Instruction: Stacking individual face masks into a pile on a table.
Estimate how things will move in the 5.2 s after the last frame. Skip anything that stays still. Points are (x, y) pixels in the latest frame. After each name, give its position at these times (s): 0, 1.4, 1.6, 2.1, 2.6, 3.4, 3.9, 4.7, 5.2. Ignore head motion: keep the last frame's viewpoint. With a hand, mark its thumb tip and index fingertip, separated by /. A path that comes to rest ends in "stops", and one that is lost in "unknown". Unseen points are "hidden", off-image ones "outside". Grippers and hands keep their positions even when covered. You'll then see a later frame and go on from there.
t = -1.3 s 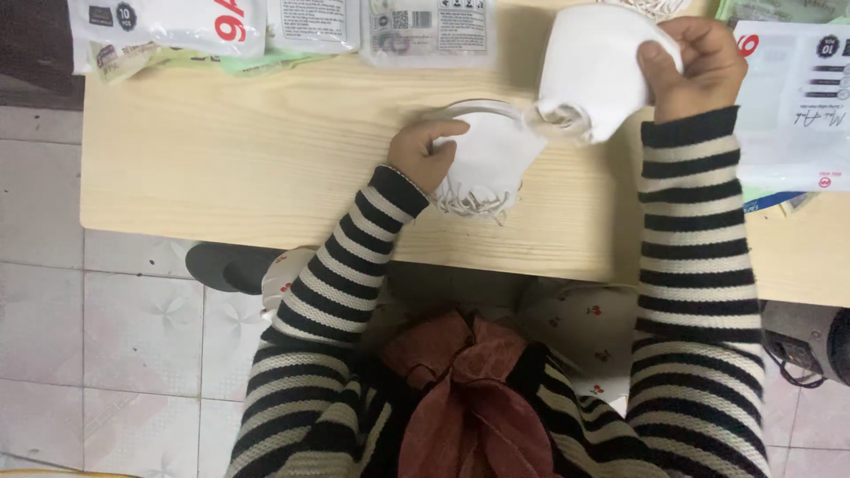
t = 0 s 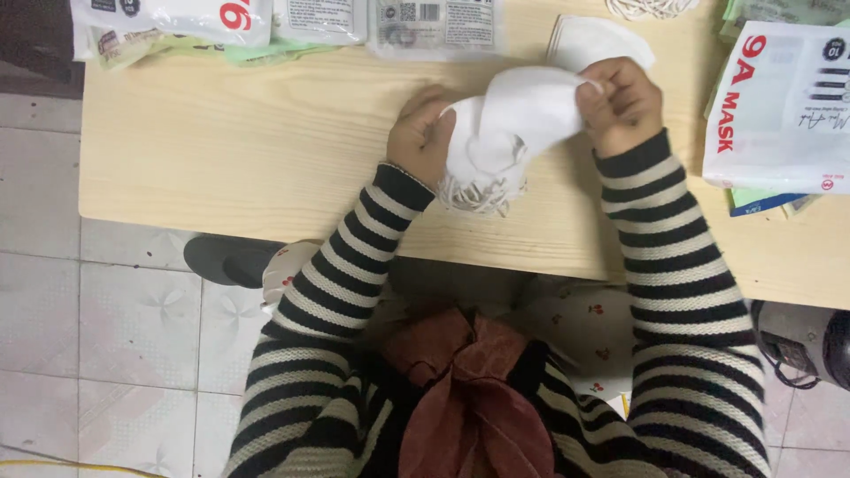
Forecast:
stack of white face masks: (475, 162) (496, 157) (497, 156) (496, 157) (493, 155) (485, 160) (489, 158) (476, 168) (479, 171)
white folded face mask: (529, 109) (501, 166) (502, 166) (501, 167) (499, 159) hidden hidden hidden hidden
white folded face mask: (600, 45) (600, 45) (606, 66) (607, 64) (603, 78) (496, 157) (499, 161) hidden hidden
small bunch of white face masks: (595, 48) (595, 48) (595, 48) (595, 48) (595, 48) (595, 48) (595, 48) (553, 117) (516, 146)
left hand: (451, 113)/(459, 107) (467, 133)/(482, 121) (466, 134)/(480, 117) (468, 134)/(484, 120) (461, 128)/(476, 120) (461, 122)/(469, 118) (461, 139)/(465, 104) (471, 119)/(481, 124) (466, 112)/(484, 131)
right hand: (576, 87)/(577, 88) (600, 88)/(642, 51) (625, 80)/(644, 61) (611, 94)/(653, 52) (615, 79)/(626, 81) (527, 125)/(532, 128) (601, 81)/(654, 37) (583, 113)/(598, 79) (547, 131)/(540, 123)

